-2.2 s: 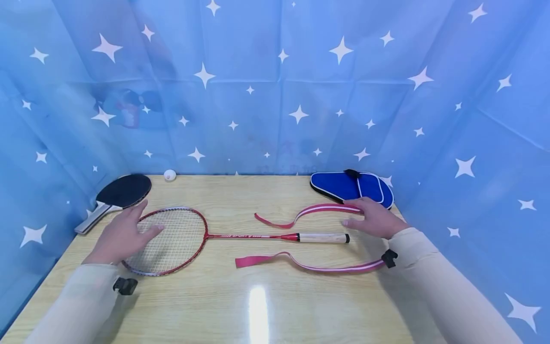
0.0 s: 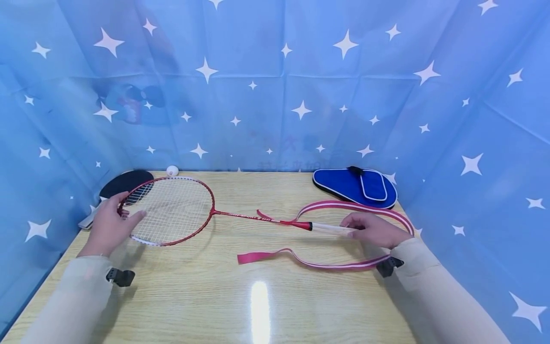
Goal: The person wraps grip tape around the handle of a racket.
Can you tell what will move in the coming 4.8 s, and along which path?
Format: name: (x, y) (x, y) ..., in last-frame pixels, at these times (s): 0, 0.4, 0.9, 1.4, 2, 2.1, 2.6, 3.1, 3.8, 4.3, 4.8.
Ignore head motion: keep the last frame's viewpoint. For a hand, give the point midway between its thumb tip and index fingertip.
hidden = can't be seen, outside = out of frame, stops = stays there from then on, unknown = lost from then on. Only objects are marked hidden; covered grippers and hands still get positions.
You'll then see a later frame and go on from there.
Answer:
red badminton racket: (242, 216) (243, 209) (241, 198) (235, 195) (226, 192) (226, 191) (214, 186) (201, 183) (189, 186) stops
left hand: (141, 201) (138, 185) (138, 188) (140, 191) (130, 182) (132, 181) (188, 187) (242, 199) (242, 210) (240, 213) (241, 216)
right hand: (351, 232) (346, 230) (342, 227) (335, 228) (322, 232) (320, 231) (306, 231) (293, 235) (281, 240) (279, 242) (285, 252)

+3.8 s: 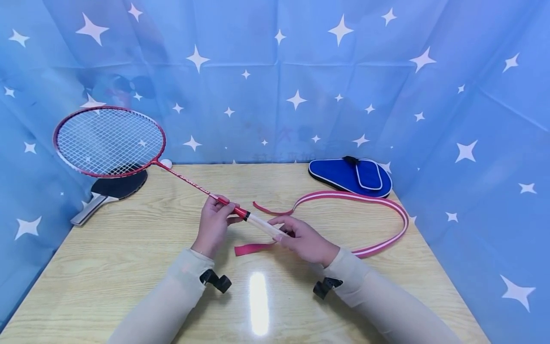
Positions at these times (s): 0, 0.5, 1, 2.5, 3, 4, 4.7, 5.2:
red badminton racket: (183, 179) (182, 181) (186, 182) (189, 180) stops
left hand: (238, 202) (236, 206) (237, 208) (241, 208) (242, 209) stops
right hand: (278, 231) (276, 233) (282, 243) (279, 210) (263, 211) (255, 215) stops

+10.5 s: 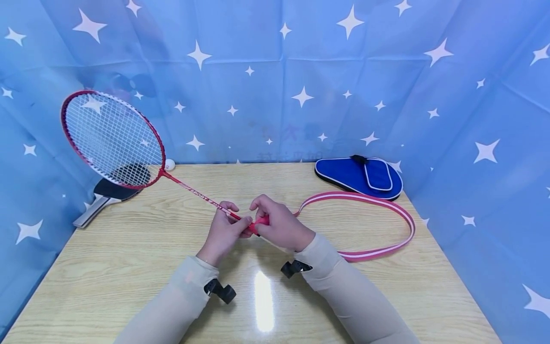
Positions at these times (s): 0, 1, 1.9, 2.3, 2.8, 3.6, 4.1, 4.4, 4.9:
red badminton racket: (189, 188) (191, 188) (198, 178) stops

